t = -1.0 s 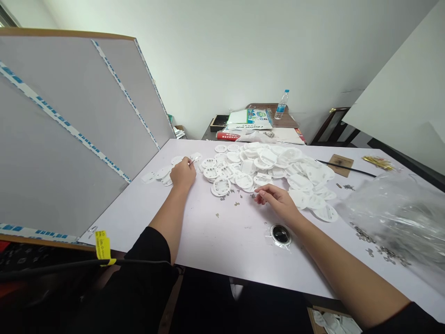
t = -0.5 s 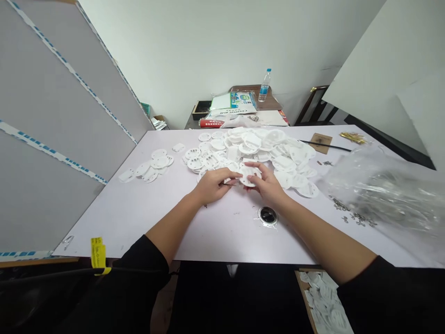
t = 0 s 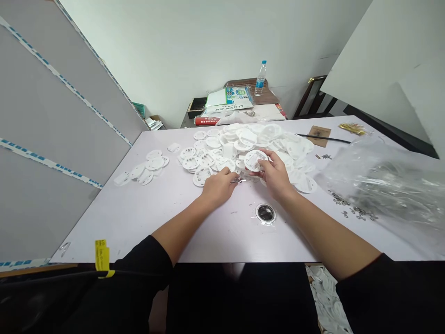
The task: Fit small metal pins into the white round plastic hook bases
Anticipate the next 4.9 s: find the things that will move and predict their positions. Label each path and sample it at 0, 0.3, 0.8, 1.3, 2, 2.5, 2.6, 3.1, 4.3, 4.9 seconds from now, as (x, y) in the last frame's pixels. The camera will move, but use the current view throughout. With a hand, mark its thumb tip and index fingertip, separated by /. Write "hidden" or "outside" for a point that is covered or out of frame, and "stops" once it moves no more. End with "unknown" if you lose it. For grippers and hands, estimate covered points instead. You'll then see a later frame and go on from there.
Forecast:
white round plastic hook base: (255, 161) (254, 162) (250, 166) (244, 172) (239, 178) (240, 175) (241, 176) (242, 177) (238, 178) (237, 181)
thin metal pick tool: (239, 180) (236, 183) (236, 184) (222, 168) (216, 167) (215, 166) (216, 166) (219, 171) (221, 177) (222, 178)
left hand: (234, 183)/(237, 179) (234, 183)/(236, 183) (233, 185)/(233, 187) (231, 169)/(227, 173) (227, 165)/(226, 174) (230, 172)/(229, 169) (229, 171)/(229, 169) (228, 172)/(231, 167) (230, 177)/(227, 177) (233, 179)/(228, 177)
right hand: (257, 160)/(257, 151) (256, 160)/(256, 153) (252, 164)/(252, 156) (248, 176)/(243, 162) (243, 181)/(237, 172) (241, 177)/(240, 165) (241, 176)/(241, 166) (240, 179)/(238, 169) (237, 184)/(235, 177) (236, 184)/(234, 178)

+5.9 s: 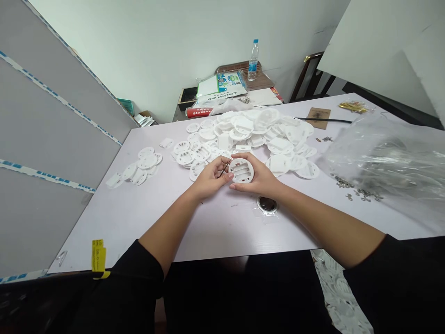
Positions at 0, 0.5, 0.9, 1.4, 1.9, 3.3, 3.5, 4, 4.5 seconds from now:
white round plastic hook base: (241, 172) (242, 177) (242, 180) (242, 181) (242, 182) (248, 172) (249, 163) (237, 167) (236, 170)
thin metal pick tool: (225, 169) (227, 172) (233, 179) (233, 182) (234, 181) (236, 169) (225, 166) (223, 164) (224, 173)
left hand: (236, 174)/(233, 167) (230, 173)/(231, 168) (227, 182)/(233, 183) (228, 182)/(234, 183) (228, 181)/(232, 186) (221, 178)/(233, 171) (227, 169)/(232, 162) (234, 175)/(230, 171) (234, 180)/(228, 176)
right hand: (231, 188)/(232, 158) (234, 190)/(234, 168) (240, 191)/(238, 177) (241, 190)/(238, 178) (242, 190)/(238, 180) (244, 180)/(247, 168) (240, 174)/(251, 160) (243, 156)/(234, 173) (238, 158)/(229, 174)

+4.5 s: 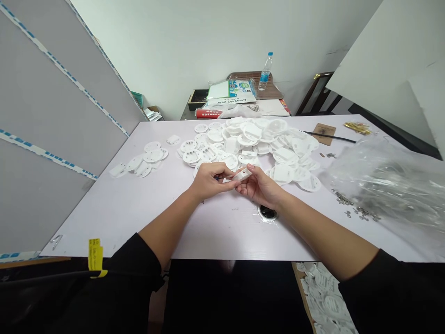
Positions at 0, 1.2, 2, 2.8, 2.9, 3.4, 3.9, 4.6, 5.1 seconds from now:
white round plastic hook base: (243, 174) (252, 164) (250, 167) (243, 177) stops
thin metal pick tool: (230, 175) (211, 172) (218, 173) (225, 174) (225, 175) (227, 175) (226, 177) (227, 176) (230, 171)
left hand: (239, 184)/(233, 179) (208, 178)/(209, 175) (213, 178)/(211, 180) (231, 177)/(229, 176) (230, 178)/(230, 176) (231, 178)/(234, 177) (233, 179)/(235, 179) (232, 179)/(234, 178) (237, 179)/(231, 173)
right hand: (246, 163)/(235, 177) (246, 169)/(249, 161) (243, 174)/(247, 165) (237, 187)/(238, 171) stops

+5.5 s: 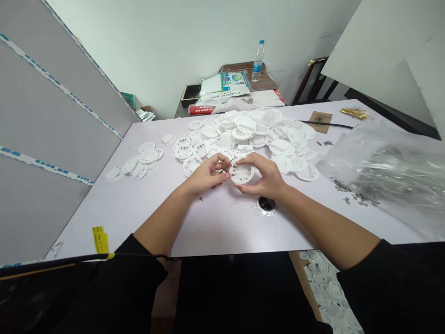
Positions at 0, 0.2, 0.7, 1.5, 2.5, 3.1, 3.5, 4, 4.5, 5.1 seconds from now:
white round plastic hook base: (241, 172) (241, 173) (242, 180) (240, 181) (241, 172) (239, 170) (238, 178) (237, 178) (235, 180) (162, 143)
thin metal pick tool: (227, 165) (227, 165) (229, 176) (231, 182) (223, 174) (229, 168) (227, 171) (227, 172) (225, 172) (179, 147)
left hand: (234, 175)/(228, 167) (234, 176)/(227, 168) (224, 176)/(229, 177) (228, 182)/(234, 183) (230, 179)/(232, 171) (234, 177)/(229, 175) (235, 183)/(227, 182) (232, 181)/(221, 179) (232, 179)/(222, 179) (183, 148)/(180, 146)
right hand: (236, 184)/(237, 166) (236, 185)/(236, 167) (241, 188)/(242, 178) (241, 190)/(244, 181) (234, 181)/(246, 171) (239, 165)/(243, 184) (236, 169)/(257, 181) (235, 170)/(259, 180) (236, 168)/(256, 180) (241, 163)/(240, 177)

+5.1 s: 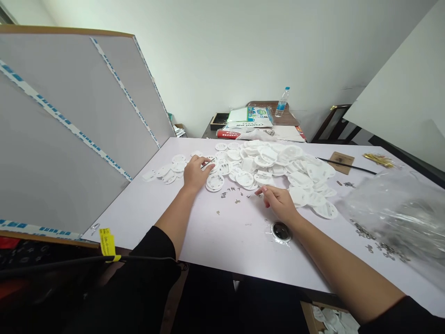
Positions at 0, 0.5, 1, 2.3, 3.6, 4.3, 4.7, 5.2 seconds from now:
white round plastic hook base: (198, 158) (164, 176) (172, 177) stops
thin metal pick tool: (208, 163) (183, 165) (219, 171) (260, 191) (230, 168) (239, 183) stops
white round plastic hook base: hidden hidden (263, 179) (280, 176) (264, 185) (259, 187) (259, 191) (264, 184)
left hand: (211, 165)/(209, 162) (184, 175)/(182, 170) (224, 172)/(228, 169) (258, 197)/(255, 197) (238, 174)/(240, 171) (250, 187)/(249, 183) (250, 186)/(249, 182) (248, 182)/(247, 179)
right hand: (262, 186)/(258, 199) (262, 187)/(259, 200) (263, 185)/(257, 176) (279, 177)/(283, 169) (265, 185)/(265, 176) (260, 188)/(261, 179) (259, 189)/(264, 184) (261, 186)/(266, 178)

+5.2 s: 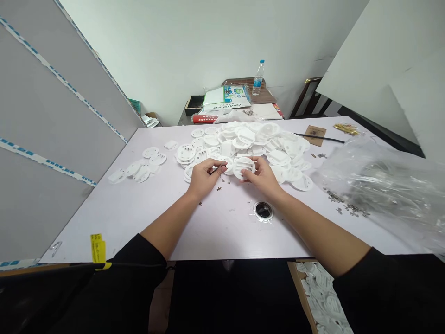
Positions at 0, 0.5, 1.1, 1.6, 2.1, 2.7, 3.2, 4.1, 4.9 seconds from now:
thin metal pick tool: (218, 168) (218, 172) (220, 173) (218, 170) (218, 167) (220, 166) (227, 174) (231, 182) (232, 181)
white round plastic hook base: (243, 168) (236, 172) (232, 174) (233, 173) (232, 178) (234, 176) (240, 180) (240, 186) (239, 186)
left hand: (226, 168)/(226, 165) (225, 170)/(225, 167) (224, 171)/(224, 171) (228, 170)/(223, 167) (230, 172)/(221, 171) (230, 171)/(223, 172) (227, 176)/(229, 172) (225, 183)/(233, 184) (226, 183)/(229, 187)
right hand: (240, 170)/(245, 161) (237, 174)/(235, 166) (232, 181)/(234, 170) (233, 181)/(234, 170) (232, 191)/(230, 174) (231, 192)/(232, 168) (234, 193)/(235, 171) (238, 198)/(236, 182) (238, 198)/(236, 182)

